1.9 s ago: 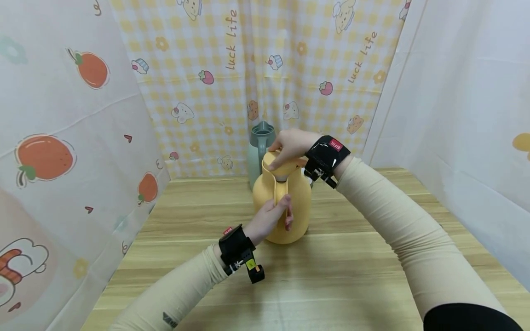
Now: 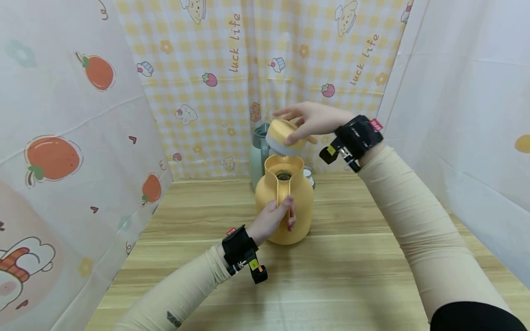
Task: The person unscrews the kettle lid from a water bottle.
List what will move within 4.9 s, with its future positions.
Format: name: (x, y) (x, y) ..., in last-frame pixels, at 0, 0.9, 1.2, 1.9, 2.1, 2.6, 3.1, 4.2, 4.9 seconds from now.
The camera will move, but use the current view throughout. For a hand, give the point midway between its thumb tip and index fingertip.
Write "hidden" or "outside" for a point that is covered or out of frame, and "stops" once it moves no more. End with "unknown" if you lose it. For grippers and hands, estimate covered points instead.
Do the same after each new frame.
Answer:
yellow thermos jug: (283, 204) (284, 200) (284, 200) (281, 200) (268, 201) (251, 202) (245, 202) (227, 201) (227, 200)
yellow and white jug lid: (286, 137) (337, 194) (331, 208) (331, 217) stops
left hand: (290, 208) (290, 205) (289, 204) (275, 205) (261, 207) (242, 208) (235, 208) (209, 204) (201, 181)
right hand: (277, 128) (340, 187) (335, 202) (338, 215) unknown

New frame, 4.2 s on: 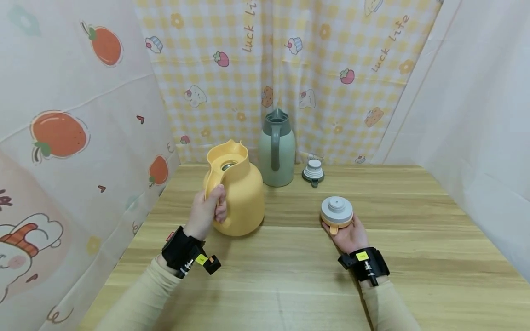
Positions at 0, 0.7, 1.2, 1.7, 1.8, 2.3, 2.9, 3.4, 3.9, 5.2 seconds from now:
yellow thermos jug: (236, 192) (235, 191) (235, 192) (237, 184) (237, 182) (235, 178) (231, 173) (226, 167) (222, 163) (214, 153)
left hand: (218, 195) (211, 171) (213, 178) (217, 170) (217, 168) (214, 162) (210, 156) (205, 150) (202, 146) (193, 134)

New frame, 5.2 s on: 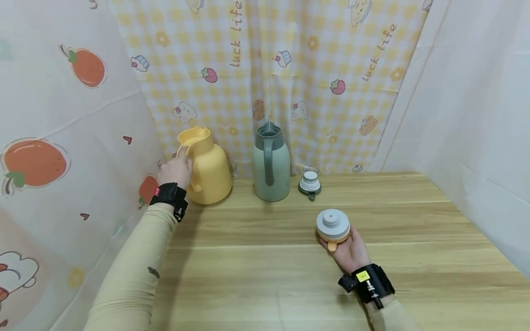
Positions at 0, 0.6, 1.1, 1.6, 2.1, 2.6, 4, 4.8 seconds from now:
yellow and white jug lid: (333, 226) (332, 226) (332, 226) (321, 226) (306, 232) (254, 232) (242, 197) (243, 191)
left hand: (182, 151) (186, 150) (227, 166) (310, 225) (305, 233) (253, 235) (239, 202) (238, 201)
right hand: (341, 220) (341, 219) (342, 220) (331, 224) (316, 230) (313, 236) stops

